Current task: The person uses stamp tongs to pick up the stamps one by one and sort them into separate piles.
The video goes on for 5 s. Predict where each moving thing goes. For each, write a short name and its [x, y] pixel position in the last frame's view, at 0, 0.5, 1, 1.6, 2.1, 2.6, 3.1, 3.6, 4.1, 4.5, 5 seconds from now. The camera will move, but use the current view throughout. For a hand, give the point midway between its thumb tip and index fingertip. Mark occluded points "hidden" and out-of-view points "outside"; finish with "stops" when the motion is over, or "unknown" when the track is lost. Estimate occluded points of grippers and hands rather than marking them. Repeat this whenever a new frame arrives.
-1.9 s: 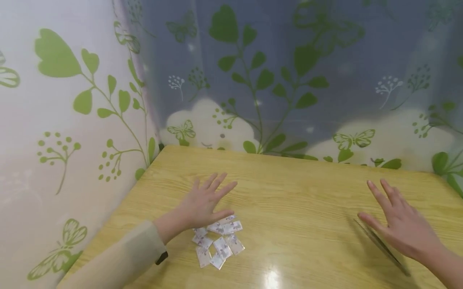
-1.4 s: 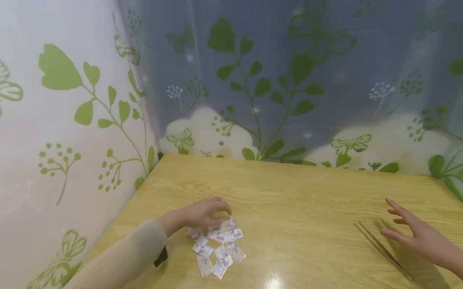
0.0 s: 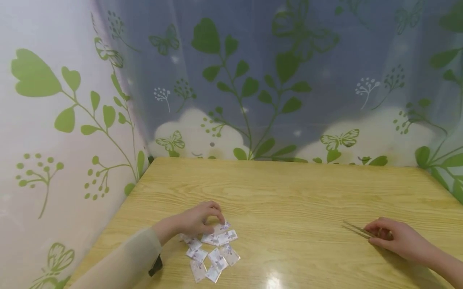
metal stamp tongs: [366, 234] [366, 232] [349, 215] [301, 203] [256, 213] [246, 217] [239, 219] [239, 218] [265, 203] [283, 212] [283, 214]
small white stamp with purple print: [222, 227] [222, 227] [222, 227] [222, 227] [222, 227] [222, 226] [222, 226] [222, 226] [245, 207] [263, 215] [264, 216]
left hand: [220, 224] [219, 223] [219, 223] [220, 223] [218, 222] [218, 222] [218, 222] [219, 221] [237, 205] [257, 212] [257, 217]
right hand: [359, 231] [359, 230] [342, 214] [296, 203] [256, 211] [247, 214] [240, 216] [242, 214] [265, 202] [282, 209] [282, 211]

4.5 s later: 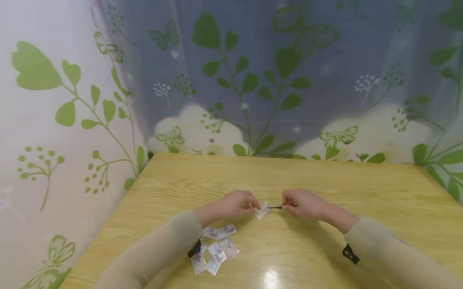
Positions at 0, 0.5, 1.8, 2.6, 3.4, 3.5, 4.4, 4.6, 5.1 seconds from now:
metal stamp tongs: [282, 207] [282, 210] [277, 211] [278, 212] [287, 199] [292, 193] [295, 175] stops
small white stamp with purple print: [262, 210] [263, 211] [264, 218] [261, 221] [268, 207] [272, 200] [279, 180] stops
left hand: [256, 207] [256, 213] [255, 212] [257, 217] [239, 214] [232, 218] [225, 228] stops
right hand: [281, 205] [281, 207] [276, 208] [277, 211] [286, 198] [290, 192] [292, 176] stops

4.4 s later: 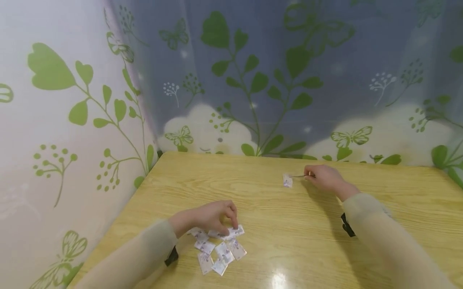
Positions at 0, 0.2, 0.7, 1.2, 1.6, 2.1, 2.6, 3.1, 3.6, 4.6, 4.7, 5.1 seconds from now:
metal stamp tongs: [305, 176] [304, 176] [305, 175] [306, 172] [307, 172] [306, 177] [294, 198] [271, 224] [261, 228] [260, 226] [261, 226] [257, 226]
right hand: [301, 177] [301, 176] [302, 175] [302, 173] [304, 173] [304, 177] [292, 197] [270, 220] [260, 225] [260, 222] [261, 222] [256, 223]

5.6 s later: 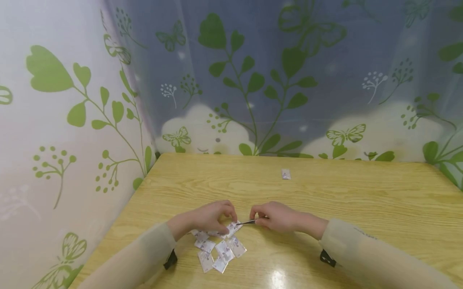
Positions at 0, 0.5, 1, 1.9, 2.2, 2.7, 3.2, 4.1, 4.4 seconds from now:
metal stamp tongs: [253, 222] [270, 210] [289, 213] [284, 226] [286, 223] [286, 216] [286, 217] [328, 190] [360, 182]
white stamp with dark print: [233, 229] [248, 213] [268, 216] [268, 220] [267, 221] [268, 222] [267, 222] [305, 189] [335, 181]
left hand: [233, 223] [244, 213] [260, 218] [263, 216] [263, 216] [263, 216] [263, 216] [237, 240] [238, 239]
right hand: [252, 218] [269, 207] [286, 210] [282, 222] [284, 220] [284, 213] [285, 215] [323, 189] [352, 182]

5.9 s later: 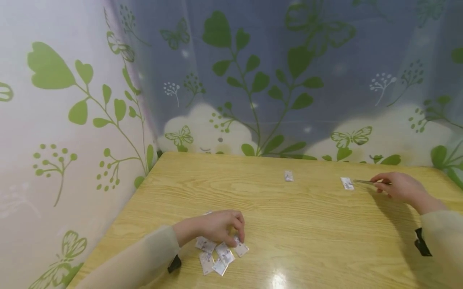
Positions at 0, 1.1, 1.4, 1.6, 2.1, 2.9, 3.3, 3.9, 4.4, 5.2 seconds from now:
metal stamp tongs: [371, 183] [294, 225] [282, 236] [277, 240] [266, 244] [261, 243] [283, 231] [295, 225] [297, 227] [301, 219]
pale pink stamp: [240, 248] [241, 247] [241, 248] [241, 248] [240, 246] [241, 247] [261, 232] [277, 228] stops
left hand: [239, 240] [239, 238] [237, 238] [238, 238] [235, 238] [236, 237] [251, 221] [270, 216] stops
right hand: [366, 182] [290, 221] [279, 232] [275, 236] [266, 241] [260, 239] [281, 226] [294, 220] [294, 223] [298, 215]

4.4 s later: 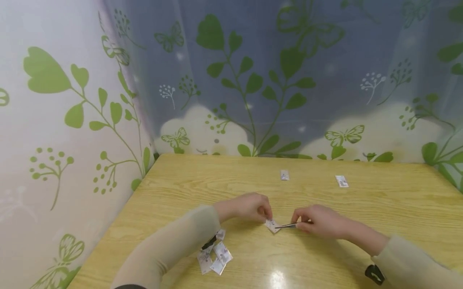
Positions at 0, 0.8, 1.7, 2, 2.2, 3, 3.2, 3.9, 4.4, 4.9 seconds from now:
metal stamp tongs: [293, 225] [296, 217] [297, 224] [296, 220] [293, 217] [290, 215] [294, 221] [294, 220] [302, 214] [311, 192]
pale pink stamp: [273, 226] [275, 224] [274, 224] [275, 224] [275, 225] [274, 225] [273, 224] [273, 223] [279, 212] [286, 190]
left hand: [266, 216] [266, 218] [268, 218] [267, 219] [267, 220] [268, 217] [268, 217] [267, 217] [254, 210] [217, 213]
right hand: [290, 221] [294, 213] [294, 219] [293, 216] [291, 212] [289, 212] [292, 217] [291, 217] [298, 210] [307, 192]

